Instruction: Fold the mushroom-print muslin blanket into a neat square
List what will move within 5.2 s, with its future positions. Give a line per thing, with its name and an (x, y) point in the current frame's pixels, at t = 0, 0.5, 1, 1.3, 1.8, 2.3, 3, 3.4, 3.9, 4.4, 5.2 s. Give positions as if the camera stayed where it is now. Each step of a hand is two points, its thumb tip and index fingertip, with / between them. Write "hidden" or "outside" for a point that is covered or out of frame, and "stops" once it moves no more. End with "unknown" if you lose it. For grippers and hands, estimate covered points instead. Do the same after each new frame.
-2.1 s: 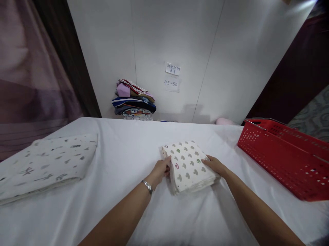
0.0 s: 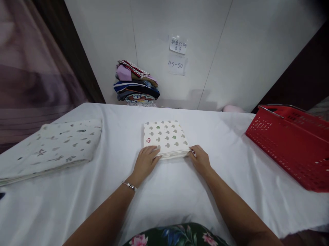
mushroom-print muslin blanket: (166, 139) (164, 139) (164, 139) (163, 140) (164, 142) (164, 138) (163, 141) (165, 140) (170, 153) (172, 154) (184, 161)
left hand: (160, 156)/(161, 150) (160, 157)/(162, 151) (166, 165)/(168, 152) (166, 166)/(168, 152) (170, 169)/(168, 153) (173, 174)/(169, 155) (161, 159)/(163, 154) (150, 139)/(143, 139) (154, 144)/(155, 148) (155, 148)/(152, 149) (182, 152)/(177, 153)
right hand: (191, 152)/(188, 150) (189, 152)/(185, 145) (170, 136)/(173, 129) (169, 136)/(172, 129) (164, 136)/(166, 129) (148, 139)/(149, 132) (178, 142)/(179, 136) (178, 135)/(185, 131) (185, 146)/(183, 141) (184, 143)/(184, 138) (183, 151)/(183, 140)

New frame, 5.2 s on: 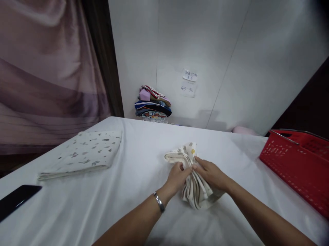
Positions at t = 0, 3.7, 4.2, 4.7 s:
white muslin blanket with mixed plant print: (87, 152) (87, 152) (85, 154) (141, 158)
left hand: (193, 167)/(188, 169) (123, 163)/(124, 158) (105, 165)/(102, 159) (156, 178)/(157, 175)

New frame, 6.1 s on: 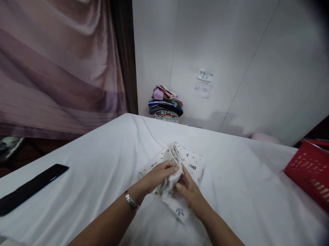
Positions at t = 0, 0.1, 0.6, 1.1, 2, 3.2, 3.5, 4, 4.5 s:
white muslin blanket with mixed plant print: (175, 176) (176, 177) (188, 177) (205, 185) (206, 188) (187, 168) (182, 172) (188, 138) (189, 159)
left hand: (178, 169)/(176, 172) (185, 171)/(183, 173) (175, 157)/(175, 152) (153, 134)/(153, 129) (168, 159)/(167, 163) (139, 107)/(145, 102) (124, 114)/(131, 109) (125, 51)/(128, 50) (204, 63)/(205, 68)
right hand: (178, 182)/(181, 163) (184, 179)/(186, 164) (216, 170)/(210, 161) (278, 197)/(276, 190) (274, 189)/(267, 187) (252, 167)/(253, 165) (256, 196)/(253, 196) (288, 127)/(284, 126) (250, 170)/(244, 149)

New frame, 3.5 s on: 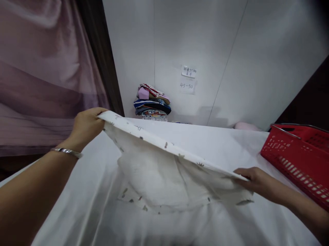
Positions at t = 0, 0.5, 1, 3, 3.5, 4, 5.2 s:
white muslin blanket with mixed plant print: (170, 171) (173, 137) (178, 156) (201, 166) (201, 158) (232, 153) (176, 162)
left hand: (104, 119)/(112, 113) (94, 51)/(98, 50) (181, 62)/(184, 67) (208, 120)/(208, 121) (221, 173)/(222, 155) (173, 162)/(177, 157) (172, 175)/(173, 176)
right hand: (238, 180)/(235, 180) (258, 116)/(255, 116) (230, 158)/(226, 140) (226, 158)/(227, 154) (244, 139)/(238, 137) (318, 134)/(304, 127) (189, 192)/(173, 196)

